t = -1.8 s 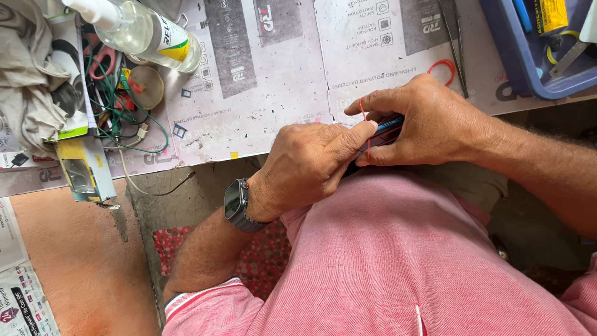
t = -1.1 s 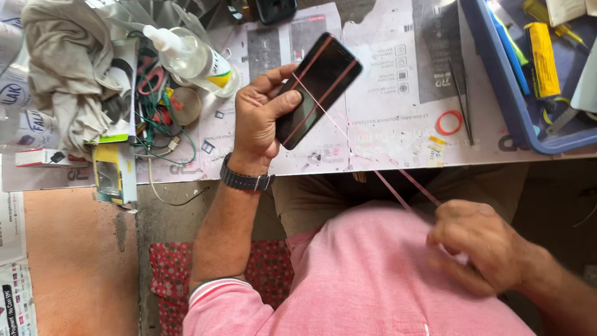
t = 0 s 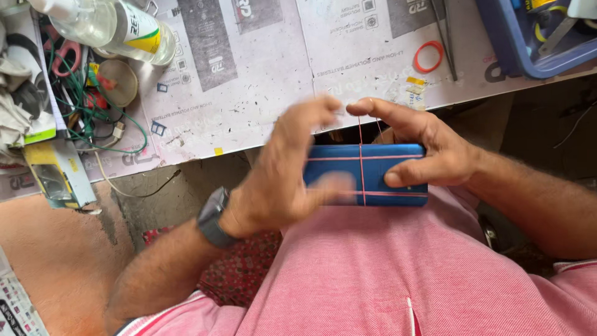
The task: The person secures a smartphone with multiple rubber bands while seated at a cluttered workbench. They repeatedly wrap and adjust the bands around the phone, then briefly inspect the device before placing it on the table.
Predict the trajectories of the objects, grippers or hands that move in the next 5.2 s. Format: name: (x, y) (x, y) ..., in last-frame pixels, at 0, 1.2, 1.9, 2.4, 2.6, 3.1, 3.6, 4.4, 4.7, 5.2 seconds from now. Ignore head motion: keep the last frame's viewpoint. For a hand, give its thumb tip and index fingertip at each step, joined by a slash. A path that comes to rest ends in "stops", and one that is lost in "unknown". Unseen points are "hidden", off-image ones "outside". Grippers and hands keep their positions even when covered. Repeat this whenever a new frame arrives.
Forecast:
blue smartphone: (364, 175) (363, 150) (352, 194) (340, 108) (336, 111) (337, 102) (331, 101) (292, 100) (296, 106) (316, 78)
red rubber band: (361, 159) (374, 157) (354, 188) (336, 119) (339, 114) (338, 103) (333, 102) (298, 96) (300, 110) (321, 81)
left hand: (352, 188)/(337, 117) (332, 148)/(338, 134) (357, 196)/(368, 167) (320, 110)/(307, 107) (319, 104)/(306, 101) (314, 90)/(319, 85) (311, 86)/(325, 85) (293, 78)/(334, 76) (301, 80)/(337, 81) (296, 73)/(309, 55)
right hand: (391, 181)/(351, 107) (493, 153)/(401, 120) (389, 202)/(341, 159) (363, 150)/(360, 141) (371, 120)/(390, 111) (365, 103)/(355, 81) (353, 111)/(343, 101) (303, 166)/(295, 124) (302, 157)/(301, 102) (449, 54)/(442, 36)

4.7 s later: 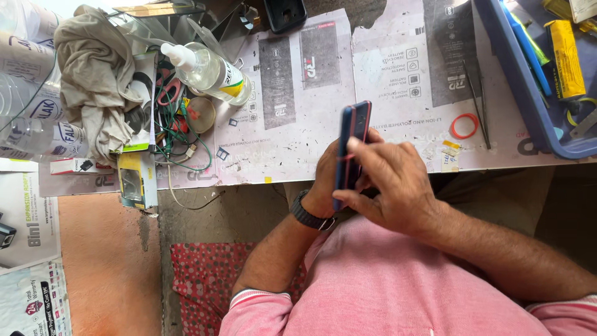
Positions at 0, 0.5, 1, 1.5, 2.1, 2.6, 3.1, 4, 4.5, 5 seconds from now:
blue smartphone: (351, 155) (365, 136) (360, 125) (355, 117) (355, 117) (355, 117) (358, 118) (396, 142) (379, 118) (389, 121)
red rubber band: (347, 158) (365, 138) (360, 125) (348, 114) (348, 114) (348, 114) (362, 127) (385, 140) (359, 122) (374, 127)
red rubber band: (464, 126) (464, 126) (461, 126) (434, 122) (412, 124) (407, 160) (380, 132) (445, 147) (462, 138) (451, 119)
red rubber band: (464, 126) (464, 126) (461, 126) (433, 122) (450, 119) (461, 122) stops
left hand: (346, 134)/(376, 138) (344, 129)/(356, 116) (353, 118)/(348, 99) (426, 136)/(418, 124) (398, 128)/(395, 126) (379, 155)/(377, 142) (358, 120)/(345, 104) (336, 149)/(360, 97) (344, 129)/(344, 122) (356, 128)/(357, 124)
right hand: (340, 197)/(348, 151) (474, 131)/(469, 116) (465, 116)/(466, 111) (436, 114)/(450, 105) (426, 126)/(430, 98) (398, 153)/(392, 164) (370, 137)/(365, 129) (422, 144)/(428, 134) (444, 140)/(438, 119) (445, 111)/(423, 111)

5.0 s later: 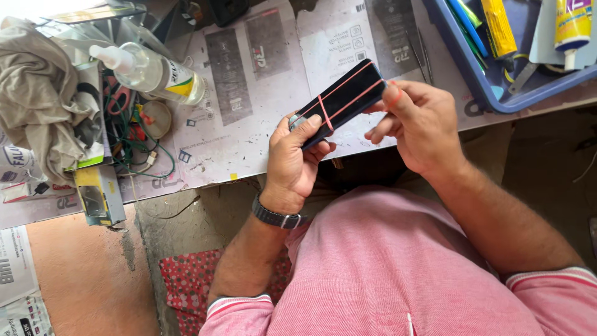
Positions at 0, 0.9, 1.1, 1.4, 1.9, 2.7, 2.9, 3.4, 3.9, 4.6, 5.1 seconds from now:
blue smartphone: (334, 105) (287, 106) (284, 114) (296, 117) (325, 108) (318, 89) (328, 88) (334, 121) (346, 131) stops
red rubber band: (326, 113) (284, 109) (286, 113) (304, 114) (335, 103) (327, 84) (338, 82) (349, 114) (354, 129) stops
red rubber band: (395, 96) (350, 109) (348, 111) (363, 101) hidden hidden hidden (356, 100) stops
small blue SIM tray: (190, 122) (190, 122) (190, 122) (190, 122) (190, 122) (237, 130) (256, 133) (312, 142) (342, 147) (333, 145) (328, 148)
left hand: (313, 117)/(314, 112) (275, 113)/(269, 104) (282, 114)/(271, 98) (301, 109)/(296, 82) (337, 88)/(317, 59) (200, 116)/(196, 117) (215, 111)/(212, 110) (321, 138)/(319, 127) (347, 146)/(338, 132) (336, 146)/(325, 128) (334, 145)/(323, 129)
right hand: (392, 89)/(374, 92) (361, 121)/(352, 120) (350, 114)/(352, 114) (372, 107)/(376, 99) (356, 100)/(364, 84) (342, 102)/(356, 63) (349, 110)/(365, 62) (373, 102)/(343, 103) (372, 118)/(345, 116) (371, 121)/(361, 104) (369, 124)/(359, 105)

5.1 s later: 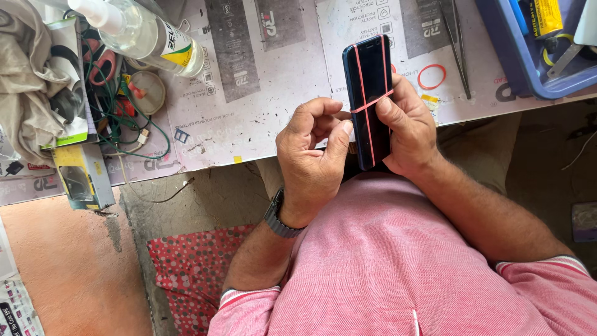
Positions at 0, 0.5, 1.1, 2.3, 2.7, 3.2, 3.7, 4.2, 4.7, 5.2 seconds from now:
blue smartphone: (370, 103) (375, 102) (366, 97) (386, 77) (372, 74) (370, 78) (376, 95) (375, 96) (380, 94) (387, 98)
red rubber band: (371, 103) (375, 102) (366, 93) (385, 78) (371, 74) (371, 75) (377, 94) (378, 95) (381, 96) (387, 100)
larger blue SIM tray: (182, 135) (182, 135) (182, 135) (177, 144) (176, 140) (176, 120) (364, 126) (363, 133) (353, 132) (361, 138)
left hand: (347, 122)/(337, 103) (342, 121)/(349, 108) (349, 112)/(350, 103) (182, 149)/(176, 138) (181, 145)/(173, 135) (186, 122)/(177, 120) (361, 131)/(363, 137) (364, 136)/(361, 147) (356, 135)/(348, 146) (368, 146)/(355, 154)
right hand: (386, 99)/(373, 78) (390, 100)/(376, 77) (380, 91)/(367, 74) (395, 78)/(393, 75) (383, 74)/(382, 69) (386, 76)/(373, 63) (396, 97)/(375, 90) (393, 98)/(374, 83) (388, 103)/(387, 79) (394, 108)/(390, 84)

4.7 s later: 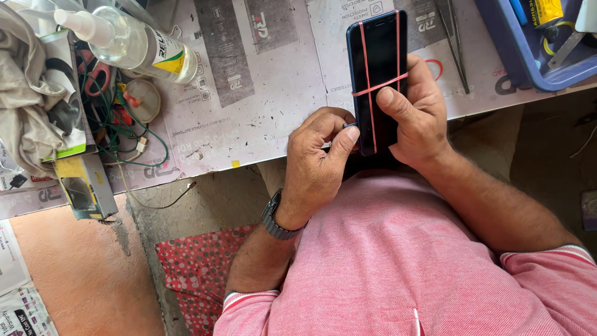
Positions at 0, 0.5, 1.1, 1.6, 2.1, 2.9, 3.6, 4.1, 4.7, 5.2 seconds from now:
blue smartphone: (378, 84) (385, 88) (370, 104) (365, 101) (366, 100) (354, 111) (347, 117) (347, 119) (349, 120) (353, 114)
red rubber band: (379, 86) (385, 90) (372, 101) (367, 97) (366, 94) (351, 103) (344, 111) (343, 112) (347, 111) (352, 108)
larger blue SIM tray: (350, 126) (357, 132) (378, 144) (367, 146) (356, 148) (369, 150) (378, 149) (372, 158) (373, 155) (359, 153)
left hand: (354, 129)/(346, 141) (366, 140)/(354, 148) (364, 150)/(375, 154) (359, 144)/(367, 149) (341, 152)/(344, 141) (354, 158)/(363, 140) (358, 163)/(368, 143) (353, 167)/(363, 148) (354, 164)/(364, 146) (343, 149)/(348, 133)
right hand: (386, 93)/(384, 67) (392, 98)/(389, 72) (389, 96)/(356, 90) (384, 93)/(354, 89) (378, 91)/(363, 85) (366, 99)/(350, 101) (363, 106)/(339, 115) (360, 108)/(344, 116) (360, 109)/(344, 109) (365, 107)/(349, 104)

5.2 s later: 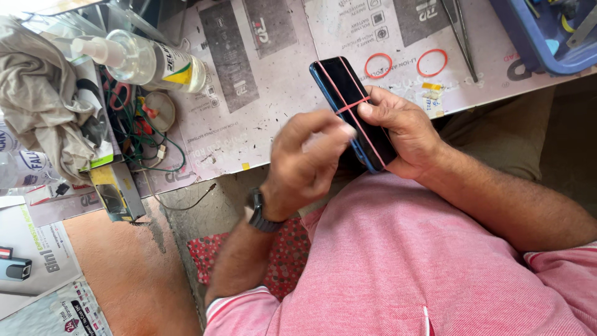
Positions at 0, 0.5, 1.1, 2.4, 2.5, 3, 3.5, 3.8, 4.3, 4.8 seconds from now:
blue smartphone: (353, 112) (352, 109) (352, 110) (352, 115) (350, 112) (345, 111) (299, 91) (282, 86) (308, 89) (326, 92)
red rubber band: (352, 105) (350, 103) (352, 104) (352, 110) (349, 106) (344, 106) (304, 88) (279, 81) (309, 86) (333, 85)
red rubber band: (431, 63) (431, 63) (431, 63) (431, 63) (431, 63) (431, 63) (431, 63) (431, 63) (425, 64) (367, 87)
left hand: (340, 150)/(342, 133) (354, 139)/(349, 135) (368, 143)/(355, 138) (357, 128)/(350, 139) (352, 123)/(348, 135) (350, 130)/(347, 140) (281, 78)/(294, 65) (244, 73)/(287, 58) (281, 70)/(319, 57) (325, 69)/(327, 53)
right hand: (364, 104)/(349, 102) (365, 98)/(350, 102) (368, 98)/(350, 105) (366, 102)/(346, 110) (363, 99)/(346, 112) (359, 102)/(342, 106) (334, 145)/(330, 110) (440, 64)/(442, 52) (438, 54)/(445, 42) (386, 75)/(380, 59)

